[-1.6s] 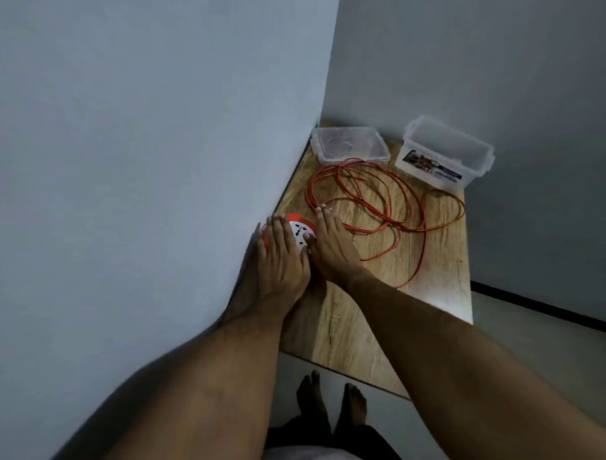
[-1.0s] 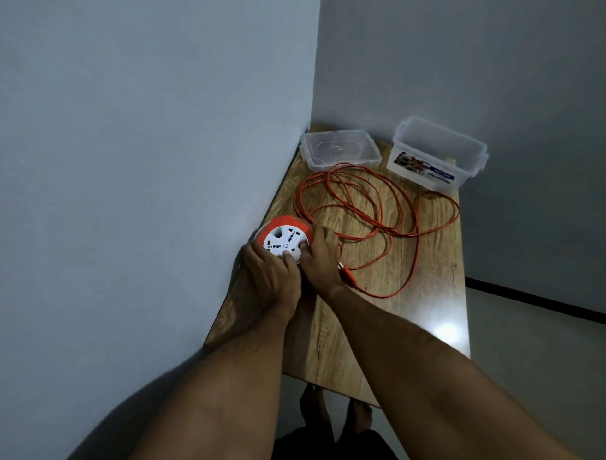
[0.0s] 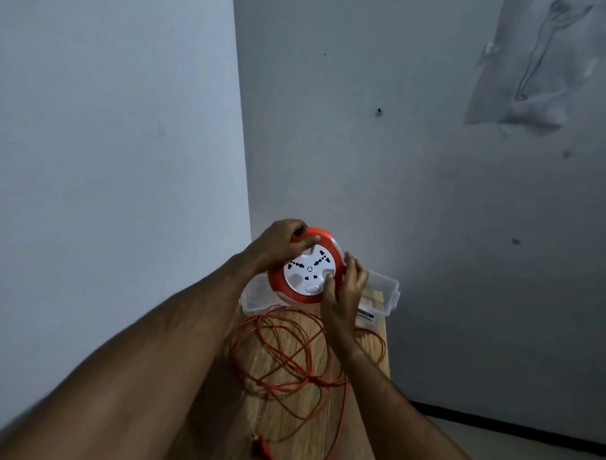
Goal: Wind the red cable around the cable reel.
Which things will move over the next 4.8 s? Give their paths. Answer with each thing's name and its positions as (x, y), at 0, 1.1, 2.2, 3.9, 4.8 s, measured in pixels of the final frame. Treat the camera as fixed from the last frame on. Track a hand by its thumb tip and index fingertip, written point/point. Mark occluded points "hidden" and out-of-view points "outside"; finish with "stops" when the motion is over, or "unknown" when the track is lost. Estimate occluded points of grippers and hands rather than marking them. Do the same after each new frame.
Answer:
red and white cable reel: (308, 267) (294, 277) (299, 268) (313, 274) (306, 262)
red cable with plug: (294, 362) (284, 356) (290, 354) (292, 353) (292, 347)
left hand: (318, 238)/(308, 239) (333, 252)/(322, 256) (331, 240)/(323, 244) (348, 247)/(333, 250) (340, 235)/(326, 239)
right hand: (333, 271)/(346, 253) (301, 296)/(284, 274) (308, 294)/(282, 275) (322, 290)/(296, 274) (317, 253)/(323, 250)

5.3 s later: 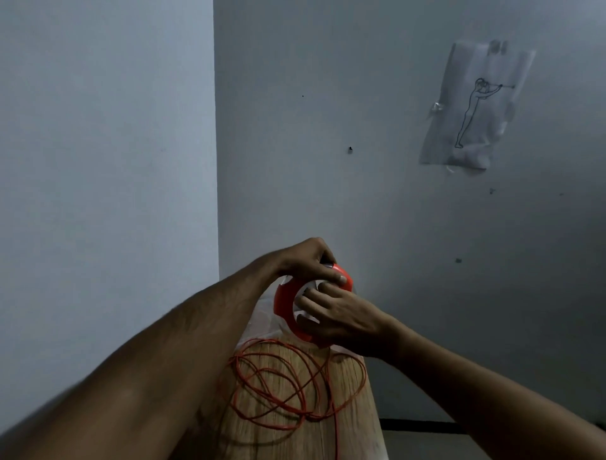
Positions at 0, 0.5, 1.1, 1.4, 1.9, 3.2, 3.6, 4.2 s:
red and white cable reel: (313, 294) (317, 291) (317, 289) (319, 292) (316, 291) (318, 300) (321, 280) (308, 288)
red cable with plug: (288, 383) (292, 382) (291, 386) (295, 388) (297, 387) (293, 396) (299, 381) (292, 386)

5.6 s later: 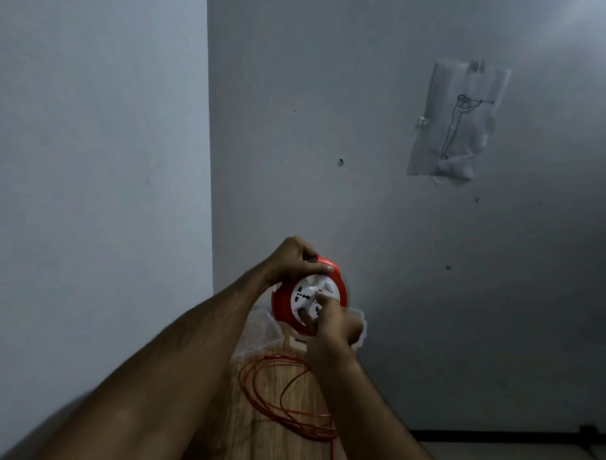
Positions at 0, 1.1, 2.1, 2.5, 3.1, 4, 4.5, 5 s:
red and white cable reel: (311, 297) (311, 292) (293, 354) (298, 356) (302, 352) (299, 351) (306, 341) (291, 342)
red cable with plug: (289, 400) (298, 401) (303, 417) (302, 418) (288, 417) (300, 418) (291, 420) (299, 424)
left hand: (331, 268)/(307, 272) (332, 262)/(311, 268) (319, 324)/(307, 328) (322, 329)/(310, 332) (325, 326)/(309, 328) (325, 323)/(313, 324) (329, 318)/(312, 318) (315, 311)/(302, 315)
right hand: (313, 295)/(319, 305) (299, 295)/(314, 270) (308, 370)/(283, 358) (302, 365)/(286, 354) (302, 340)/(312, 354) (299, 366)/(286, 347) (309, 320)/(318, 351) (289, 359)/(283, 342)

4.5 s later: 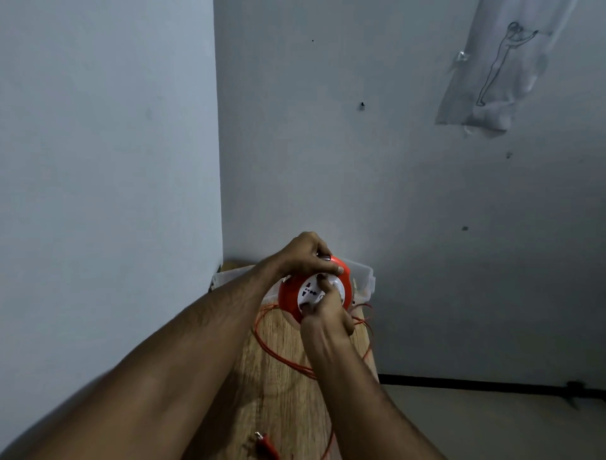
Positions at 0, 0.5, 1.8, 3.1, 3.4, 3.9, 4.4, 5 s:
red and white cable reel: (316, 293) (301, 293) (312, 294) (313, 283) (312, 295) (303, 299) (306, 301) (308, 295)
red cable with plug: (299, 364) (307, 368) (300, 365) (311, 370) (303, 377) (322, 388) (322, 386) (313, 395)
left hand: (341, 272)/(324, 271) (327, 265)/(313, 268) (337, 270)/(320, 272) (336, 256)/(319, 260) (338, 273)/(321, 272) (327, 271)/(319, 273) (337, 278)/(324, 277) (333, 271)/(317, 271)
right hand: (321, 273)/(328, 302) (299, 309)/(294, 293) (311, 279)/(322, 295) (299, 283)/(320, 262) (312, 274)/(322, 303) (309, 323)/(290, 304) (303, 315)/(291, 290) (311, 278)/(322, 297)

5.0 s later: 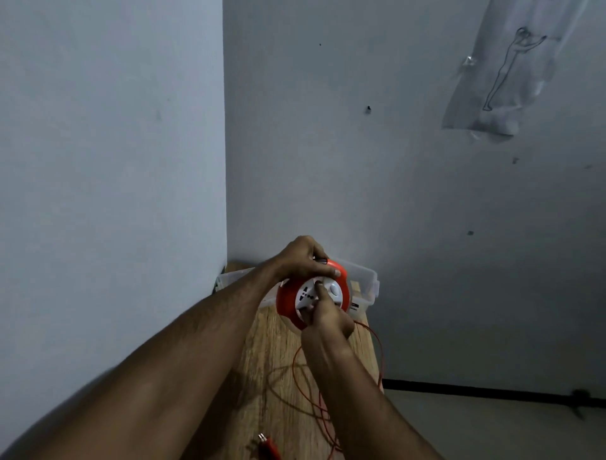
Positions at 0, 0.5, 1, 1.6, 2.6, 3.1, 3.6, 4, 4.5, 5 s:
red and white cable reel: (313, 298) (305, 301) (308, 303) (320, 297) (310, 304) (317, 300) (306, 303) (309, 319) (311, 312) (310, 314)
red cable with plug: (317, 398) (333, 402) (334, 400) (297, 396) (307, 393) (301, 404) (322, 423) (324, 429) (332, 434) (331, 428)
left hand: (338, 274)/(323, 274) (331, 272)/(325, 275) (339, 281)/(327, 278) (345, 275)/(328, 276) (340, 279)/(330, 279) (344, 280)/(330, 278) (330, 275)/(322, 278) (336, 292)/(323, 293) (336, 287)/(324, 290) (331, 286)/(318, 290)
right hand: (316, 281)/(327, 300) (314, 332)/(294, 305) (306, 318)/(292, 293) (319, 280)/(330, 304) (310, 318)/(296, 295) (321, 281)/(327, 303) (309, 320)/(301, 292) (318, 339)/(296, 319) (298, 312)/(321, 291) (313, 317)/(316, 318)

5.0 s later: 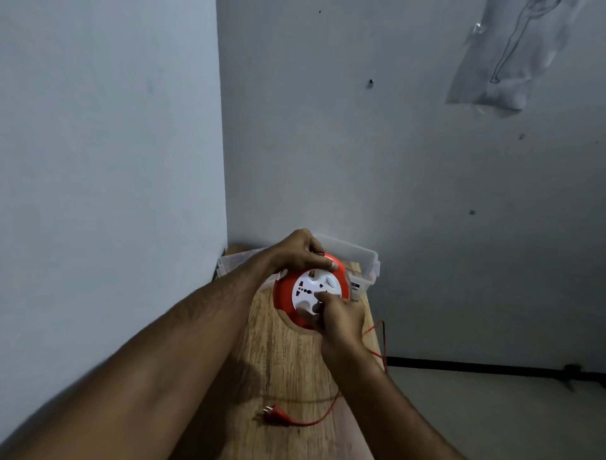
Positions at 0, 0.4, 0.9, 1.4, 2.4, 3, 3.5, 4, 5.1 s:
red cable with plug: (333, 400) (335, 398) (340, 388) (362, 385) (343, 385) (341, 381) (323, 417) (334, 396) (333, 404)
left hand: (333, 265)/(320, 270) (335, 266)/(327, 271) (336, 277)/(325, 278) (342, 275)/(325, 276) (332, 264)/(321, 268) (333, 270)/(322, 273) (337, 272)/(319, 274) (325, 263)/(314, 265) (332, 257)/(322, 260)
right hand: (315, 295)/(318, 296) (318, 323)/(300, 300) (315, 321)/(298, 301) (307, 287)/(330, 290) (321, 317)/(300, 296) (313, 318)/(297, 289) (310, 281)/(325, 290) (316, 321)/(299, 295) (299, 290)/(315, 265)

